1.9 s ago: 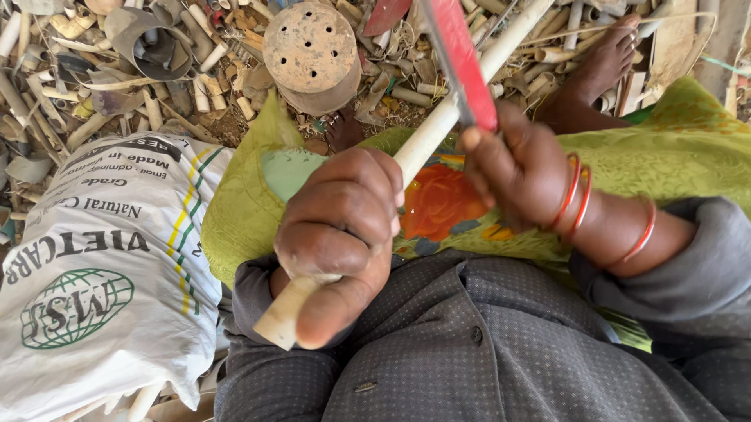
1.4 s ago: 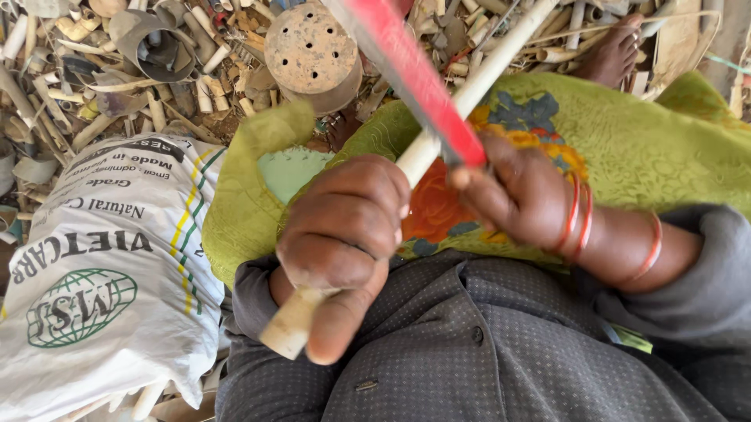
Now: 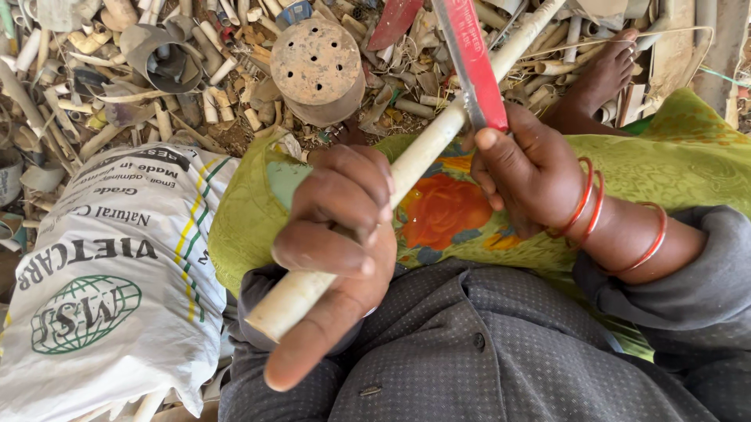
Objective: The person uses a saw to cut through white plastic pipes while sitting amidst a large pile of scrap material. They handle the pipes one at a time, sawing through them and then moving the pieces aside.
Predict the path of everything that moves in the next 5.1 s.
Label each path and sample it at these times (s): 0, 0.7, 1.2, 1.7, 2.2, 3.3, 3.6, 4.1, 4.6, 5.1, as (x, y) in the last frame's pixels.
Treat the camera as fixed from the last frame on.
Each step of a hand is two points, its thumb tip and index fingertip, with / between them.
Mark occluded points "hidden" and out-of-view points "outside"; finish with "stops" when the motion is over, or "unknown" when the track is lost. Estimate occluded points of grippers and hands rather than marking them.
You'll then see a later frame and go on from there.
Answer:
long white plastic pipe: (452, 120) (475, 103) (451, 121) (453, 85) (442, 136) (423, 80) (388, 78) (251, 198) outside (136, 202)
red saw blade knife: (472, 61) (433, 84) (466, 55) (502, 24) outside outside outside outside outside outside
left hand: (270, 386)/(364, 255) (300, 403)/(369, 269) (292, 394)/(365, 263) (442, 140)/(415, 126) (504, 151)/(461, 121) (444, 67)/(437, 41) (442, 28)/(451, 32) (169, 259)/(249, 211) outside (3, 390)/(58, 300)
right hand: (486, 134)/(472, 144) (466, 175)/(458, 186) (477, 127)/(467, 140) (495, 132)/(509, 106) (480, 180)/(499, 131) (480, 129)/(497, 94) (492, 69)/(512, 46) (492, 73)/(505, 18) (503, 111)/(479, 31) (488, 26)/outside

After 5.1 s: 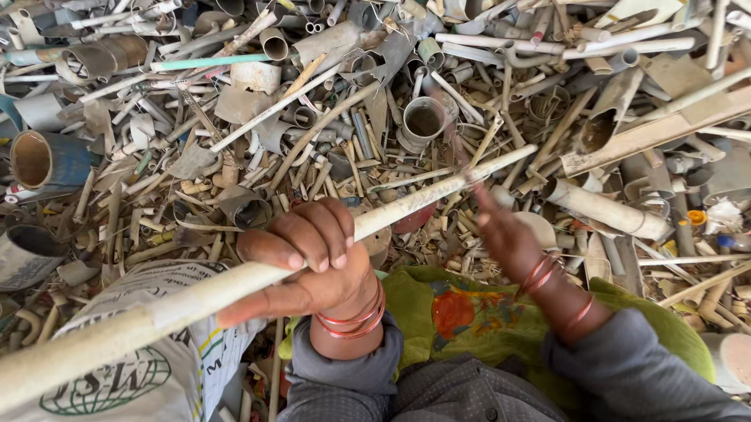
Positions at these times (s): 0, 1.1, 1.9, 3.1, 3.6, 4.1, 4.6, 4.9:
long white plastic pipe: (358, 226) (412, 254) (291, 261) (214, 222) (209, 244) (203, 248) (217, 243) (247, 235)
red saw blade knife: (460, 152) (436, 184) (458, 163) (430, 249) (430, 249) (431, 249) (431, 247) (442, 248)
perforated round pipe cap: (373, 240) (373, 240) (373, 240) (366, 219) (367, 218) (371, 219) (439, 200) (443, 198)
left hand: (216, 324)/(299, 264) (383, 338)/(380, 341) outside/(265, 321) (133, 253)/(155, 214) (65, 315)/(158, 269) (111, 271)/(160, 243) (83, 292)/(168, 252) (84, 289)/(189, 251)
right hand: (482, 216)/(477, 186) (465, 247)/(455, 238) (480, 221)/(475, 214) (460, 267)/(464, 257) (462, 266)/(467, 256) (462, 267)/(466, 256) (461, 266)/(466, 256) (468, 266)/(474, 260)

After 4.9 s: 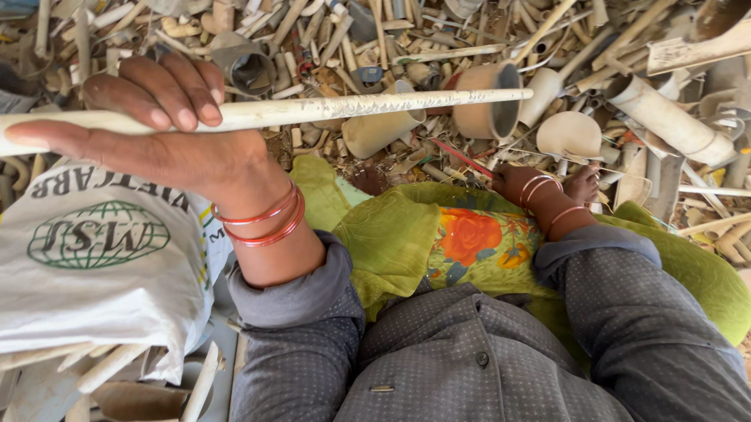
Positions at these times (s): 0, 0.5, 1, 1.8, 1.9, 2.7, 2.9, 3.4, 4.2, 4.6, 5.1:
long white plastic pipe: (241, 115) (319, 111) (359, 59) (393, 109) (395, 113) (365, 117) (381, 134) (392, 135) (385, 130) (397, 134) (398, 132)
red saw blade knife: (465, 159) (482, 152) (503, 85) (438, 131) (457, 101) (416, 114) (463, 99) (466, 102) (432, 123) (452, 114) (437, 97)
perforated round pipe cap: (488, 101) (468, 94) stops
left hand: (12, 160)/(159, 128) (285, 124)/(328, 121) (393, 56)/(391, 52) (380, 135)/(396, 125) (389, 142)/(400, 129) (344, 152)/(377, 127) (371, 181)/(391, 146) (383, 177)/(398, 145) (368, 171)/(398, 139) (384, 177)/(405, 145) (388, 171)/(404, 143)
right hand: (489, 184)/(497, 178) (507, 179)/(514, 180) (522, 148)/(531, 130) (457, 176)/(450, 161) (465, 157)/(459, 150) (468, 181)/(464, 162) (472, 150)/(461, 164) (474, 149)/(464, 164) (463, 170)/(455, 164) (469, 154)/(458, 166) (471, 168)/(456, 180)

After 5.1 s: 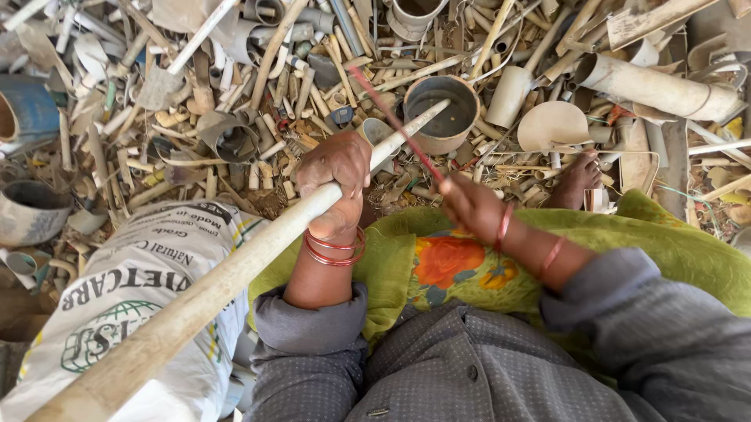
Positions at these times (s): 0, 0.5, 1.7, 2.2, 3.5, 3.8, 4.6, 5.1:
long white plastic pipe: (329, 193) (332, 198) (316, 170) (324, 176) (270, 213) (253, 229) (238, 248) (235, 257)
red saw blade knife: (399, 127) (392, 133) (408, 109) (385, 137) (419, 143) (630, 161) (615, 178) (410, 154)
left hand: (315, 236)/(346, 195) (321, 240)/(349, 197) (309, 196)/(338, 164) (311, 208)/(341, 173) (211, 297)/(273, 231) (206, 307)/(270, 238) (199, 352)/(260, 267) (193, 354)/(260, 269)
right hand: (446, 184)/(440, 196) (435, 189)/(427, 206) (444, 177)/(437, 181) (431, 192)/(427, 204) (446, 191)/(448, 186) (498, 230)/(481, 206) (487, 256)/(464, 227) (446, 228)/(440, 225)

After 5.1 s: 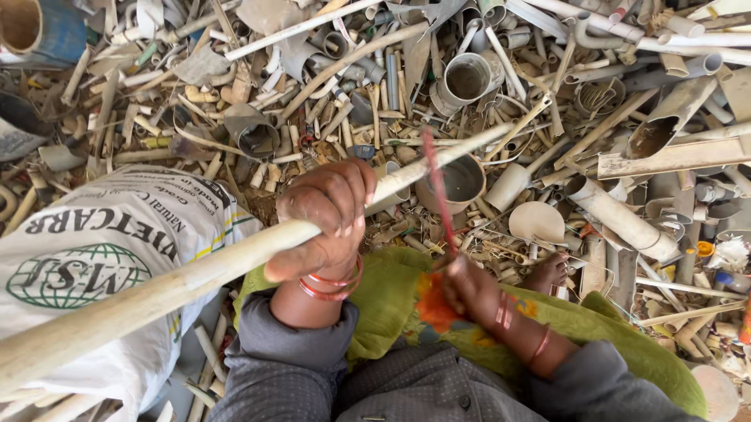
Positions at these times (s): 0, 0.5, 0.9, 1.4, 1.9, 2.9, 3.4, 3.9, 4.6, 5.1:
long white plastic pipe: (329, 215) (326, 216) (314, 209) (304, 179) (345, 178) (533, 208) (536, 216) (477, 175) (438, 219) (434, 233)
red saw blade knife: (440, 197) (470, 187) (506, 165) (601, 130) (655, 119) outside outside outside (624, 155) (720, 153)
left hand: (266, 290)/(335, 236) (259, 291)/(329, 234) (229, 268)/(308, 227) (157, 244)/(264, 212) (100, 210)/(215, 201) (418, 172)/(449, 184) (419, 181)/(436, 202) (408, 181)/(428, 169) (448, 243)/(459, 228) (454, 254)/(465, 239)
right hand: (455, 270)/(444, 268) (482, 254)/(465, 261) (480, 239)/(486, 224) (529, 212)/(529, 208) (580, 172)/(587, 174) outside outside outside (575, 253)/(561, 235) (638, 270)/(611, 233)

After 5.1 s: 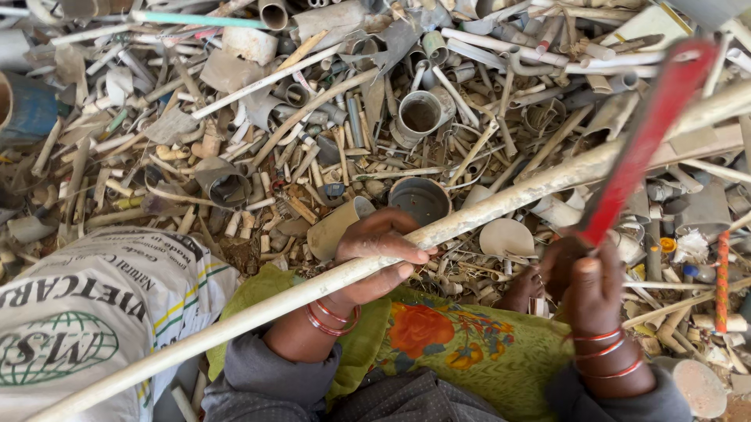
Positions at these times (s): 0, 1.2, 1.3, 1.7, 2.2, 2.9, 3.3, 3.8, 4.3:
long white plastic pipe: (393, 252) (366, 205) (365, 205) (377, 204) (371, 208) (351, 206) (358, 213) (352, 208) (353, 220)
red saw blade knife: (640, 147) (615, 141) (739, 273) (677, 162) (580, 189) (531, 122) (528, 141) (492, 154) (460, 166)
left hand: (415, 270)/(422, 253) (382, 210)/(386, 199) (384, 210)/(387, 201) (397, 212)/(400, 206) (397, 203)/(397, 202) (361, 194)/(379, 198) (378, 199)/(388, 197) (359, 191)/(383, 201) (364, 209)/(375, 204)
right hand: (592, 263)/(566, 232) (562, 239)/(559, 222) (615, 262)/(602, 250) (609, 231)/(651, 204) (535, 243)/(537, 231) (523, 218)/(533, 197) (504, 230)/(520, 221) (493, 244)/(501, 232) (481, 229)/(487, 219)

